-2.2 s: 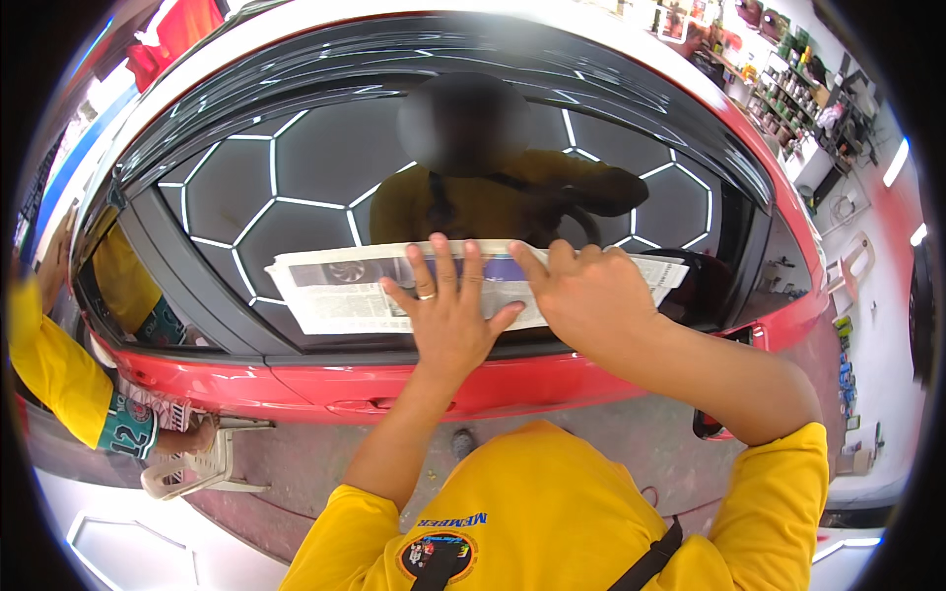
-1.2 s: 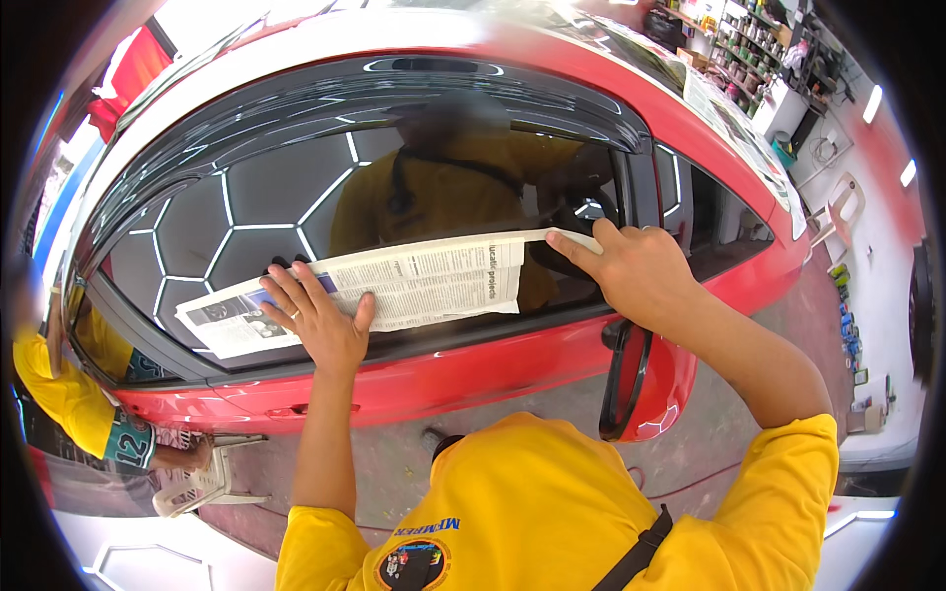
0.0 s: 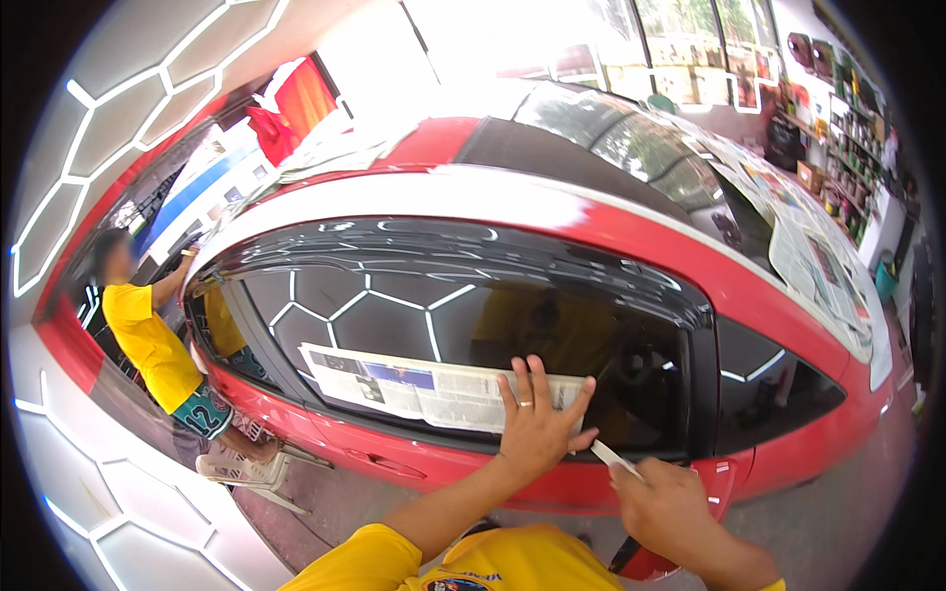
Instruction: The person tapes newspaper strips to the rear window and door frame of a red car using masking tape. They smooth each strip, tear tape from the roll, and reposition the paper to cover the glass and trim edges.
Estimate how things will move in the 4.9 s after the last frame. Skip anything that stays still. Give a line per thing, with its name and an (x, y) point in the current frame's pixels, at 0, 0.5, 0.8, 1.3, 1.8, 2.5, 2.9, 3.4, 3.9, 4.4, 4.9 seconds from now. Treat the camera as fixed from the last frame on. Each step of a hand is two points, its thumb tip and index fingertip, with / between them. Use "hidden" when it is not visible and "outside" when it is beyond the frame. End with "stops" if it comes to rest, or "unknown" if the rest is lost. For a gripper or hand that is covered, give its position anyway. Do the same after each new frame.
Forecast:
roll of masking tape: (633, 471) (801, 485) hidden hidden hidden hidden hidden outside outside (453, 513) (647, 400)
newspaper strip with bold headline: hidden (366, 153) (358, 152) (375, 127) (359, 128) (304, 118) (299, 317) (333, 536) (374, 572) (366, 541) (411, 421)
left hand: (592, 433)/(594, 379) (344, 152)/(336, 142) (358, 156)/(355, 150) (375, 131)/(369, 134) (359, 131)/(354, 133) (379, 118)/(358, 120) (375, 437)/(327, 409) (337, 541)/(324, 519) (375, 572)/(385, 562) (300, 528)/(306, 524) (299, 383)/(303, 382)
right hand: (634, 483)/(629, 465) (847, 466)/(845, 456) (869, 445)/(853, 438) (865, 393)/(844, 398) (800, 412)/(823, 384) unknown

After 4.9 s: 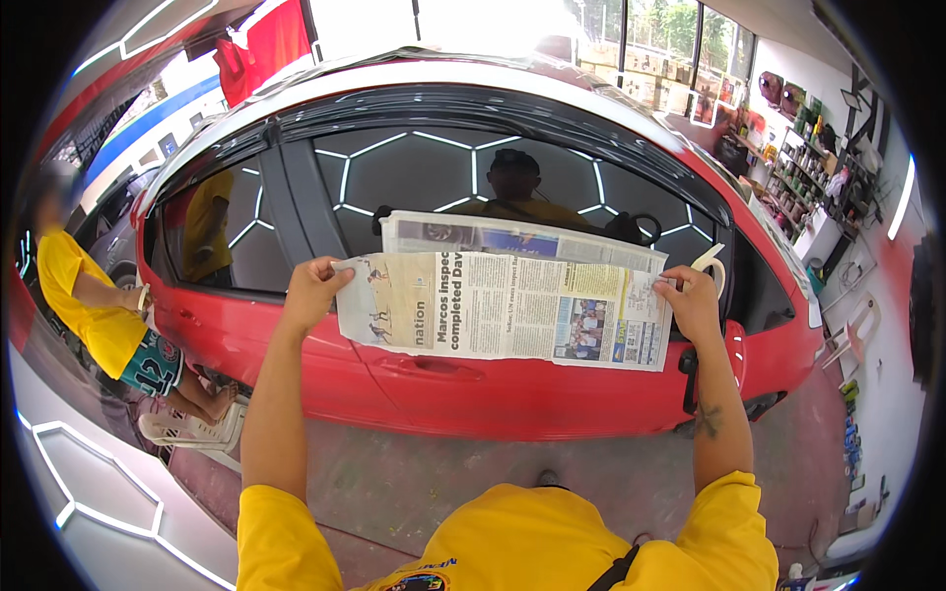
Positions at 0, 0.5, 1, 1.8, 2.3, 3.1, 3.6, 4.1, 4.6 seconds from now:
roll of masking tape: (711, 275) (701, 259) (704, 266) (695, 282) (693, 301) (658, 327) (659, 319) (567, 314) (670, 327)
newspaper strip with bold headline: (503, 307) (517, 279) (513, 277) (516, 270) (516, 273) (520, 275) stops
left hand: (349, 274)/(350, 275) (371, 241)/(368, 239) (370, 249)/(377, 238) (369, 241)/(383, 227) (375, 256)/(381, 230) (527, 280)/(522, 240) (524, 282)/(539, 250) stops
right hand: (657, 290)/(662, 284) (659, 286)/(661, 276) (661, 287)/(662, 278) (660, 282)/(659, 277) (655, 294)/(656, 274) (605, 278)/(656, 276) (606, 277)/(661, 270) (520, 286)/(558, 253) (633, 295)/(662, 272)

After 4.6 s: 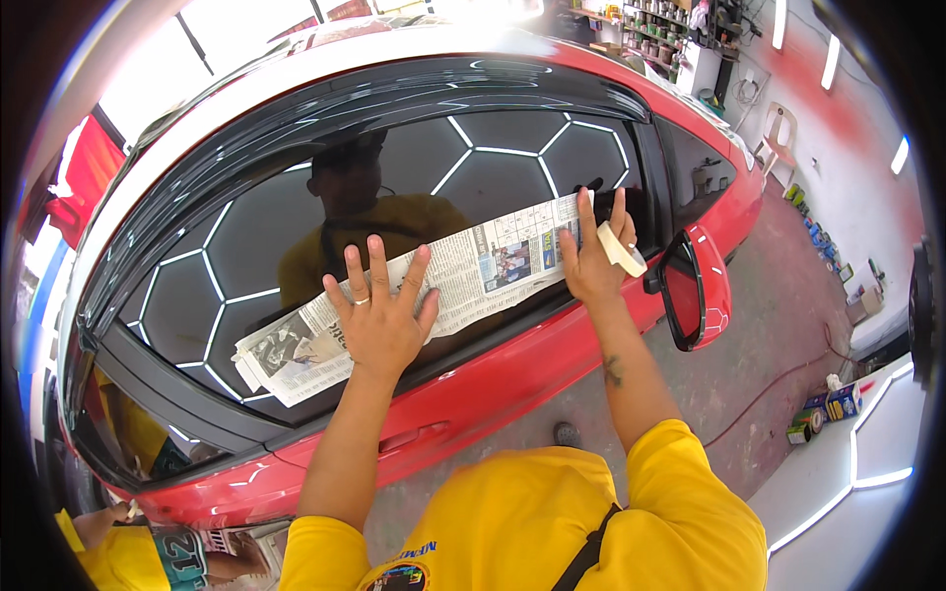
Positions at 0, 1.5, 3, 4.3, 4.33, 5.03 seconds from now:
roll of masking tape: (622, 250) (580, 260) (382, 247) stops
newspaper strip with bold headline: (429, 293) (420, 290) (408, 293) (379, 306) (379, 304) (388, 303)
left hand: (429, 292)/(424, 248) (436, 302)/(413, 260) (357, 326)/(327, 297) (245, 327)/(248, 325) (246, 328)/(248, 328) (245, 333)/(234, 349)
right hand: (562, 232)/(585, 191) (517, 258)/(534, 208) (385, 294)/(377, 278) (403, 270)/(408, 265) (405, 270)/(410, 267) (401, 279)/(411, 271)

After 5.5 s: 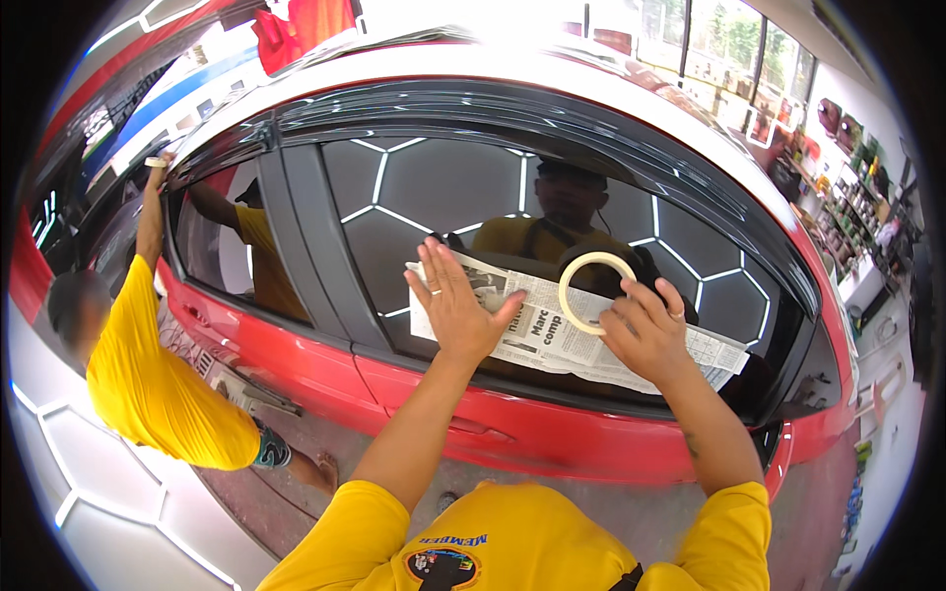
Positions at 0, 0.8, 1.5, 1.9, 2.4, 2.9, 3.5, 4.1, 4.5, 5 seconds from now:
roll of masking tape: (597, 293) (656, 327) (660, 348) (776, 394) (763, 368) (764, 362) (771, 375) (759, 361) (765, 361) (755, 385)
left hand: (516, 295)/(439, 243) (514, 293)/(440, 242) (604, 333)/(577, 277) (592, 324)/(565, 270) (586, 322)/(571, 269) (674, 364)/(686, 320) (693, 345)/(708, 319) (697, 352)/(712, 324) (711, 381)/(735, 340) (716, 385)/(740, 340)
right hand: (604, 323)/(608, 317) (662, 348)/(637, 307) (663, 372)/(641, 345) (772, 411)/(761, 392) (761, 380)/(751, 353) (758, 376)/(750, 349) (762, 385)/(755, 360) (754, 373)/(746, 348) (752, 368)/(752, 350) (750, 391)/(752, 382)

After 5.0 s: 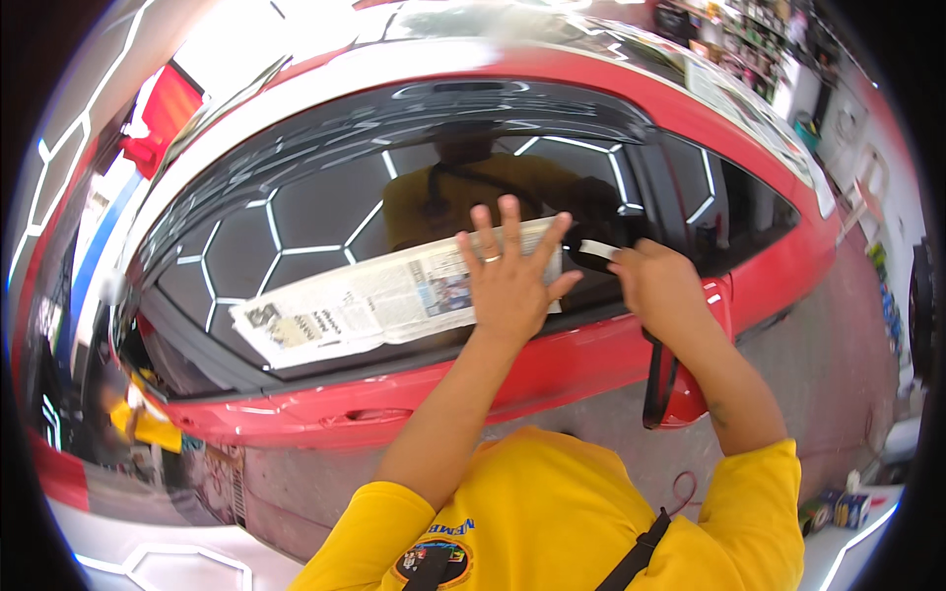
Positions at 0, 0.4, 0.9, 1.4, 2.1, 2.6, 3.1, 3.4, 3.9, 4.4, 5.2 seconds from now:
roll of masking tape: (621, 259) (747, 270) (664, 447) (520, 407) (502, 259) (502, 290) (610, 288) (623, 286) (629, 284) (472, 429) (399, 407)
newspaper strip with bold headline: (399, 295) (401, 288) (400, 287) (394, 282) (328, 275) (370, 221) (370, 221) (370, 221) (350, 229) (330, 237) (224, 441)
red car front door: (421, 352) (421, 352) (421, 352) (421, 352) (421, 352) (421, 352) (421, 352) (421, 352) (421, 352) (421, 352) (441, 335)
left hand: (575, 277)/(566, 217) (545, 284)/(508, 216) (308, 343)/(274, 322) (301, 334)/(301, 325) (237, 336)/(225, 323) (414, 311)/(383, 269) (413, 303)/(377, 264) (349, 318)/(314, 283) (246, 309)/(240, 302) (241, 309)/(239, 296) (168, 440)/(163, 430)
right hand: (616, 269)/(615, 257) (775, 274)/(795, 246) (631, 422)/(692, 388) (460, 384)/(475, 343) (437, 253)/(426, 241) (436, 239)/(424, 210) (553, 253)/(562, 217) (578, 249)/(584, 215) (579, 247)/(595, 209) (436, 412)/(422, 391) (378, 426)/(378, 402)

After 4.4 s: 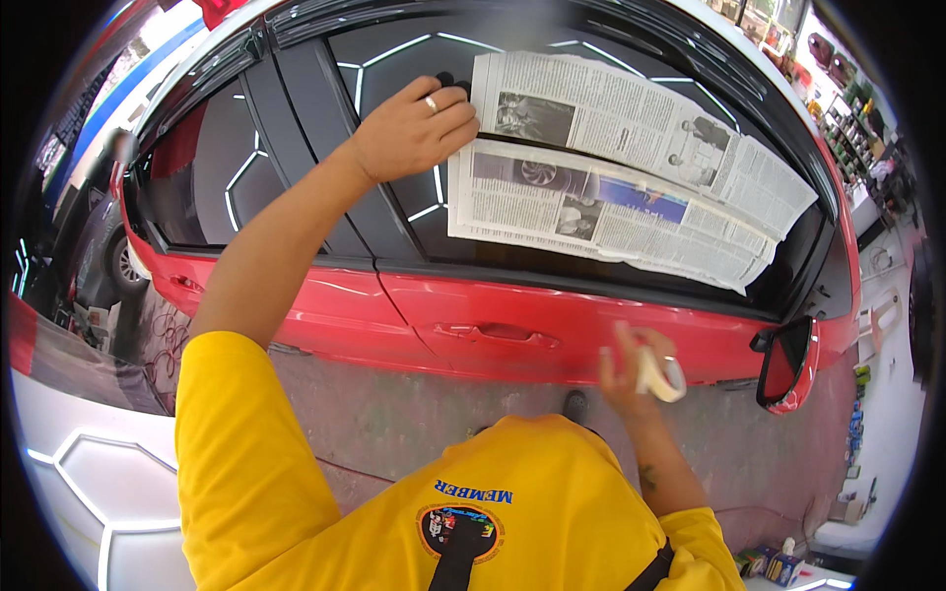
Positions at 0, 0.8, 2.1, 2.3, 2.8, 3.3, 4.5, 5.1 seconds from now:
roll of masking tape: (661, 375) (525, 336) hidden hidden hidden hidden (538, 485) (672, 402)
newspaper strip with bold headline: (650, 136) (455, 314) (219, 389) (248, 390) (348, 437) (364, 438) (410, 459) (616, 376)
red car front door: (591, 281) (593, 276) (765, 427) (732, 524) outside (727, 580) (741, 536) (741, 536)
left hand: (452, 137)/(471, 119) (255, 283)/(263, 256) (195, 362)/(197, 357) (228, 382)/(230, 380) (325, 418)/(327, 415) (339, 431)/(340, 427) (428, 445)/(443, 436) (626, 362)/(633, 347)
right hand: (610, 351)/(620, 325) (483, 351)/(495, 324) (558, 533)/(575, 521) outside unknown

